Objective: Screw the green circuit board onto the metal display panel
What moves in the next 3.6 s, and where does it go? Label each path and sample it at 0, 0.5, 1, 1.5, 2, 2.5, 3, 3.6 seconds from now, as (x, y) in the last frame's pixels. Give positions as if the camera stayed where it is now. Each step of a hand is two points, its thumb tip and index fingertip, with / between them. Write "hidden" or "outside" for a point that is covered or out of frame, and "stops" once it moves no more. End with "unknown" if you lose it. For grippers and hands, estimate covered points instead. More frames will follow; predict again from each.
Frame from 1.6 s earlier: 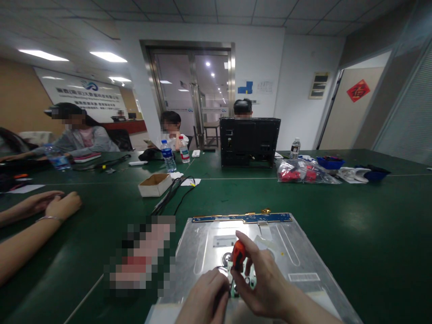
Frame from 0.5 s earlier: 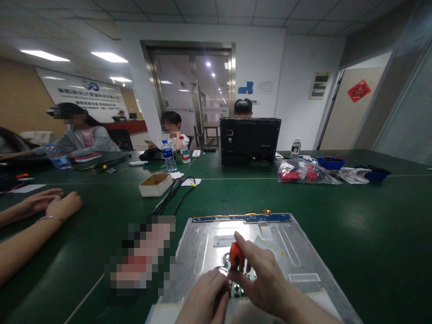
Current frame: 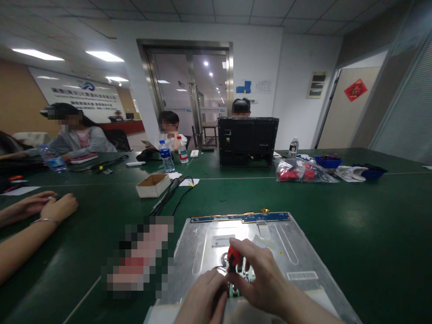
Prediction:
left hand: (224, 293)/(234, 288) (224, 293)/(231, 297) (223, 293)/(230, 296) (224, 292)/(234, 291) (224, 293)/(229, 297) (224, 291)/(232, 292) (224, 293)/(229, 297) (225, 295)/(231, 296)
right hand: (231, 271)/(228, 244) (238, 272)/(232, 240) (233, 267)/(228, 241) (234, 270)/(232, 239) (236, 268)/(233, 236) (232, 268)/(229, 240) stops

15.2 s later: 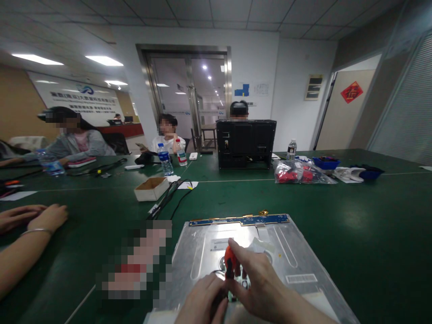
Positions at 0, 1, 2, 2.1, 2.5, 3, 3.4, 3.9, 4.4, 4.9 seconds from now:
orange and black screwdriver: (230, 263) (232, 265) (232, 262) (233, 262) (236, 261) (236, 261) (234, 260) (233, 263) (233, 263) (239, 258)
left hand: (224, 300)/(234, 295) (225, 299)/(231, 296) (225, 299)/(230, 292) (224, 299)/(230, 295) (226, 299)/(229, 300) (228, 297)/(229, 300) (228, 299)/(230, 299) (225, 298)/(231, 294) (225, 300)/(229, 300) (222, 300)/(227, 303)
right hand: (228, 276)/(228, 240) (233, 284)/(228, 241) (228, 280)/(230, 236) (229, 279)/(231, 235) (232, 281)/(238, 234) (233, 282)/(236, 232) (231, 282)/(233, 234) (228, 277)/(230, 236) (231, 274)/(232, 238) (235, 270)/(239, 233)

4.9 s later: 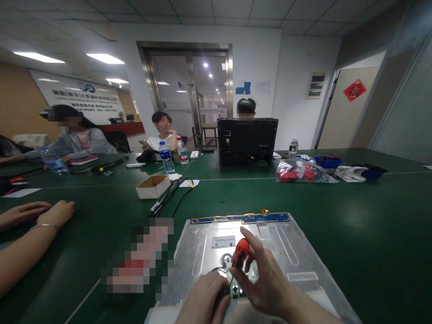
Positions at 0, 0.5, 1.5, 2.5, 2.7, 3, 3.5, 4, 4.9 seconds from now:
right hand: (237, 267)/(241, 230) (239, 264)/(245, 228) (235, 269)/(238, 231) (233, 272)/(235, 232) (233, 272)/(236, 234) (233, 270)/(235, 235) (232, 272)/(232, 238) (234, 274)/(233, 234) (233, 276)/(232, 237)

